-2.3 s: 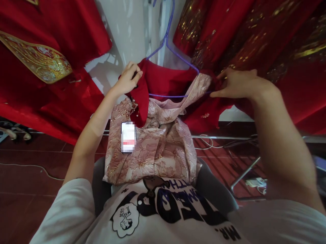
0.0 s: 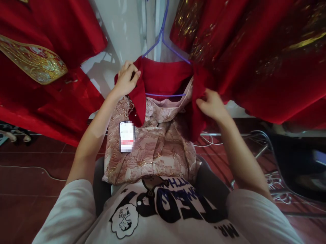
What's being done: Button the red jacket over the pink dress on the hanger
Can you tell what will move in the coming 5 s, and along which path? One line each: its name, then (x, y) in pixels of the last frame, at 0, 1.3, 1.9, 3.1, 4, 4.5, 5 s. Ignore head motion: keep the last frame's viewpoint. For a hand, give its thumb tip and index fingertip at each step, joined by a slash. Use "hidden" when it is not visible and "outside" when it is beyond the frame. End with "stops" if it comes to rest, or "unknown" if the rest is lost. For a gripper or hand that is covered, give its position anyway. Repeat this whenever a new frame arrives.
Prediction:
red jacket with jeweled buttons: (166, 84) (157, 83) (160, 87) stops
left hand: (142, 73)/(136, 76) (134, 65)/(134, 72) (159, 76)/(156, 83) (158, 94)/(157, 92) (155, 95)/(155, 92) (159, 93)/(157, 92) (160, 96)/(160, 94)
right hand: (194, 100)/(196, 98) (166, 75)/(172, 81) (160, 75)/(161, 84) (158, 88)/(157, 81) (159, 88)/(158, 84) (157, 89)/(158, 83) (157, 91)/(159, 84)

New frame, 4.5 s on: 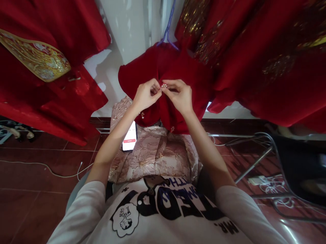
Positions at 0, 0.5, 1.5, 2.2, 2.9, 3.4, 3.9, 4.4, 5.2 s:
left hand: (162, 92)/(160, 91) (164, 95)/(163, 93) (155, 93)/(164, 102) (139, 102)/(141, 100) (143, 103)/(145, 99) (144, 103)/(144, 100) (143, 121)/(146, 119) (143, 120)/(147, 119) (144, 118)/(145, 117)
right hand: (160, 88)/(161, 82) (161, 90)/(162, 82) (168, 112)/(172, 104) (153, 113)/(153, 112) (148, 115)/(143, 102) (146, 118)/(142, 102) (164, 121)/(160, 119) (159, 121)/(159, 120) (150, 121)/(145, 118)

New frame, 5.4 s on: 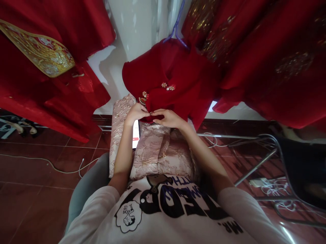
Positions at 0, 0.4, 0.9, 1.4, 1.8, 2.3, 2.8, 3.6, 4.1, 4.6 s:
left hand: (148, 115)/(149, 115) (147, 116)/(149, 115) (143, 116)/(144, 112) (147, 121)/(147, 119) (150, 115)/(149, 113) (152, 111)/(154, 112) (146, 93)/(151, 95) (151, 96)/(153, 99) (154, 91)/(158, 100) (170, 90)/(177, 81)
right hand: (153, 120)/(148, 117) (152, 121)/(148, 117) (162, 114)/(157, 112) (160, 117)/(155, 117) (161, 116)/(156, 115) (164, 113)/(158, 112) (164, 114)/(159, 112) (165, 116)/(159, 114) (166, 116)/(160, 114) (170, 118)/(164, 116)

